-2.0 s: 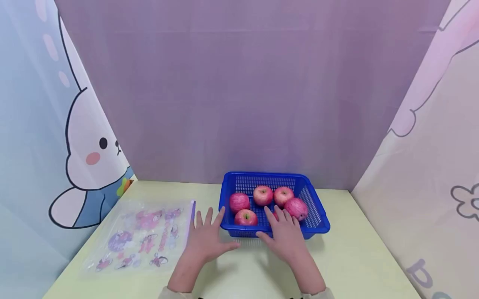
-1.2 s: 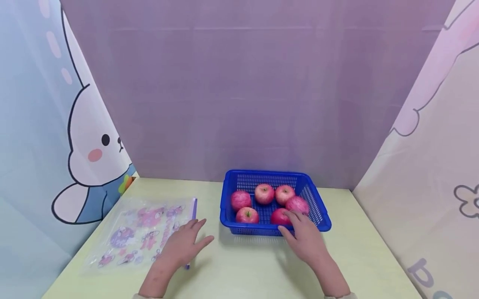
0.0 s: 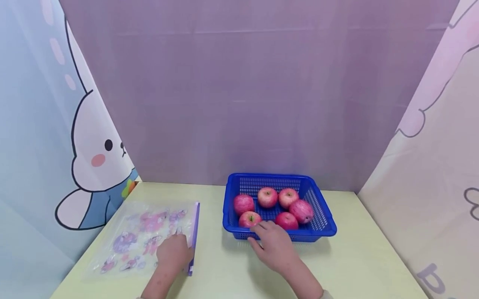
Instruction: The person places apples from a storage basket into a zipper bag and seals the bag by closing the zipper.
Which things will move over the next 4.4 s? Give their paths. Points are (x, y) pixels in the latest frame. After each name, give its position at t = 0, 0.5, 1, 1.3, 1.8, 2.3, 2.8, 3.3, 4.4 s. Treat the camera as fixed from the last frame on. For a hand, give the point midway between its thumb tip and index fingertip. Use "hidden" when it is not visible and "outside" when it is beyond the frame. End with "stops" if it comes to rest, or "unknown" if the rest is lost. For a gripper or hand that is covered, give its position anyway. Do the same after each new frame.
translucent zipper bag with white slider: (148, 238) (148, 238) (149, 231) (155, 229) (166, 225) (173, 224) (181, 222) (191, 218) (205, 209)
left hand: (185, 251) (175, 247) (167, 237) (175, 227) (177, 228) (190, 222) (197, 218) (200, 221) (186, 203)
right hand: (248, 235) (243, 238) (243, 238) (243, 237) (242, 234) (230, 224) (218, 209) (219, 206) (234, 201)

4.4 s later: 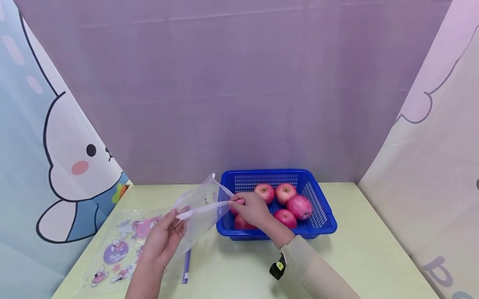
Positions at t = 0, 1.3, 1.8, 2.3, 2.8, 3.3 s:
left hand: (175, 209) (168, 213) (172, 210) (180, 206) (186, 205) (189, 205)
right hand: (227, 203) (228, 209) (230, 208) (232, 205) (235, 204) (250, 192)

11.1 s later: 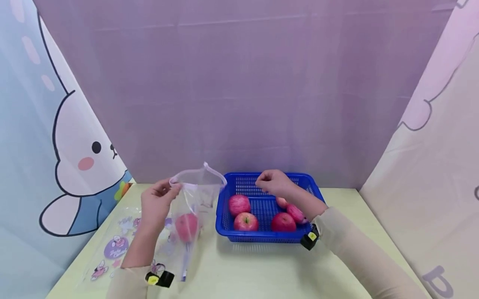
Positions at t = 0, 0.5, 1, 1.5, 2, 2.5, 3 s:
translucent zipper bag with white slider: (193, 214) (195, 212) (199, 213) (201, 217) stops
streaky pink-red apple: (239, 205) (239, 205) (239, 205) (239, 205) (239, 203) (241, 203) (249, 193)
left hand: (177, 184) (182, 191) (188, 193) (194, 197) (195, 198) (197, 199) (200, 198)
right hand: (255, 184) (257, 183) (251, 183) (233, 191) (232, 200) (231, 205) (240, 192)

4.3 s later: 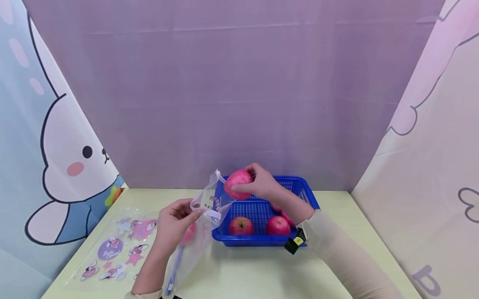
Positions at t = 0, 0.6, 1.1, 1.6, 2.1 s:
streaky pink-red apple: (239, 185) (223, 192) (219, 194) (217, 198) (198, 217)
right hand: (237, 180) (220, 188) (217, 191) (215, 193) (221, 193)

